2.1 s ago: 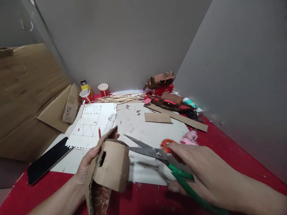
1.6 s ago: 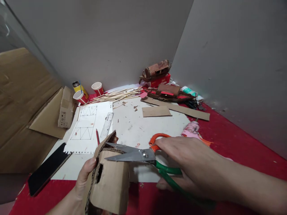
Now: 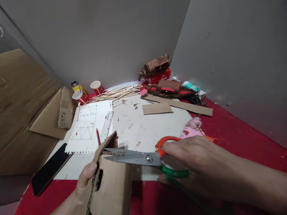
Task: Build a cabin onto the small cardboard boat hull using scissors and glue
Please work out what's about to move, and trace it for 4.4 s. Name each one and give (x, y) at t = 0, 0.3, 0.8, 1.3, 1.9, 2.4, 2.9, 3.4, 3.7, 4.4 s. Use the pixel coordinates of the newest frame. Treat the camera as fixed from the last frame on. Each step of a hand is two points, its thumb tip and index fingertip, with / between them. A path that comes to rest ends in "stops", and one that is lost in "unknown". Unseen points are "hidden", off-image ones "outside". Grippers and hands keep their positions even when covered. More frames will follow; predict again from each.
small cardboard boat with unpainted cabin: (110, 183) (110, 184) (113, 189) (114, 188) (114, 190) (111, 185) (106, 179) (107, 187) (110, 187) (113, 192)
scissors with orange and green handles: (155, 159) (157, 160) (157, 160) (157, 162) (159, 162) (166, 148) (163, 158) (158, 159) (160, 162) (167, 166)
right hand: (167, 167)/(176, 168) (167, 163)/(177, 168) (169, 168)/(174, 163) (168, 168)/(175, 166) (168, 167)/(178, 167) (166, 162)/(184, 162) (169, 177)/(172, 165) (168, 169)/(172, 165) (170, 171)/(180, 169) (177, 173)/(192, 174)

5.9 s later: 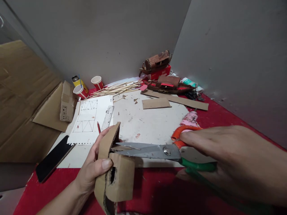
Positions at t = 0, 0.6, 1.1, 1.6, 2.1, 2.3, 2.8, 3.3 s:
scissors with orange and green handles: (173, 152) (170, 156) (169, 156) (170, 158) (176, 157) (175, 157) (176, 159) (178, 159)
left hand: (112, 160)/(114, 129) (115, 162)/(112, 128) (116, 158)/(111, 128) (115, 158)/(112, 129) (115, 167)/(113, 129) (115, 168)/(111, 128) (119, 167)/(110, 127) (119, 172)/(106, 127)
right hand: (186, 153)/(195, 158) (188, 154)/(196, 165) (178, 162)/(187, 156) (180, 163)/(192, 162) (191, 159)/(195, 161) (191, 158)/(193, 159) (193, 156)/(199, 162) (196, 157)/(199, 161)

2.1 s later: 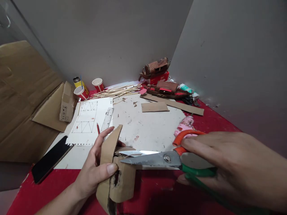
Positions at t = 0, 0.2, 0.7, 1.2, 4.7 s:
small cardboard boat with unpainted cabin: (117, 177) (117, 178) (118, 176) (118, 170) (106, 169)
scissors with orange and green handles: (174, 159) (173, 159) (174, 161) (176, 161) (184, 146)
left hand: (116, 166)/(113, 129) (116, 167)/(112, 129) (119, 167)/(111, 128) (120, 172)/(107, 128) (98, 143)/(109, 146)
right hand: (188, 161)/(191, 162) (188, 160)/(190, 161) (190, 158)/(196, 164) (192, 159)/(195, 162) (173, 169)/(177, 163)

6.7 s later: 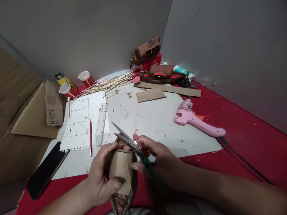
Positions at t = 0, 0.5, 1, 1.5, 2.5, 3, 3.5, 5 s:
small cardboard boat with unpainted cabin: (122, 172) (120, 175) (120, 175) (113, 194) (116, 199) (115, 199) (115, 198) outside
scissors with orange and green handles: (141, 153) (138, 152) (142, 155) (146, 157) (151, 166) (155, 167) (159, 164) (153, 175)
left hand: (120, 176)/(115, 146) (117, 180)/(119, 149) (123, 186)/(116, 150) outside/(104, 159) outside/(109, 168) unknown

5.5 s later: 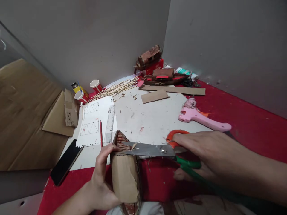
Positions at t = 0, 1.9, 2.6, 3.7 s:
small cardboard boat with unpainted cabin: (125, 177) (120, 173) (110, 176) (146, 160)
scissors with orange and green handles: (168, 150) (170, 142) (149, 129) (149, 129)
left hand: (132, 192)/(109, 148) (131, 198)/(99, 144) (110, 190)/(96, 148) (150, 171)/(141, 139)
right hand: (170, 171)/(181, 154) (168, 155)/(182, 151) (162, 132)/(162, 130) (163, 171)/(150, 130)

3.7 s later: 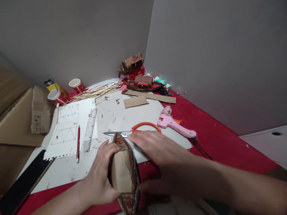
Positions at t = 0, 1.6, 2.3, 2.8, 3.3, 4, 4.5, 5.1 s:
pink hot glue gun: (175, 126) (165, 158) (157, 159) (162, 162) (170, 164) (178, 165) (179, 146) (180, 130)
left hand: (127, 183)/(119, 150) (126, 182)/(116, 148) (127, 182)/(116, 147) (128, 183)/(116, 148) (127, 179)/(117, 148) (127, 184)/(116, 149) (128, 184)/(114, 145) (127, 190)/(116, 151)
right hand: (139, 182)/(129, 140) (157, 174)/(153, 168) (154, 174)/(151, 170) (156, 174)/(159, 169) (171, 173)/(155, 162) (175, 171)/(181, 168) unknown

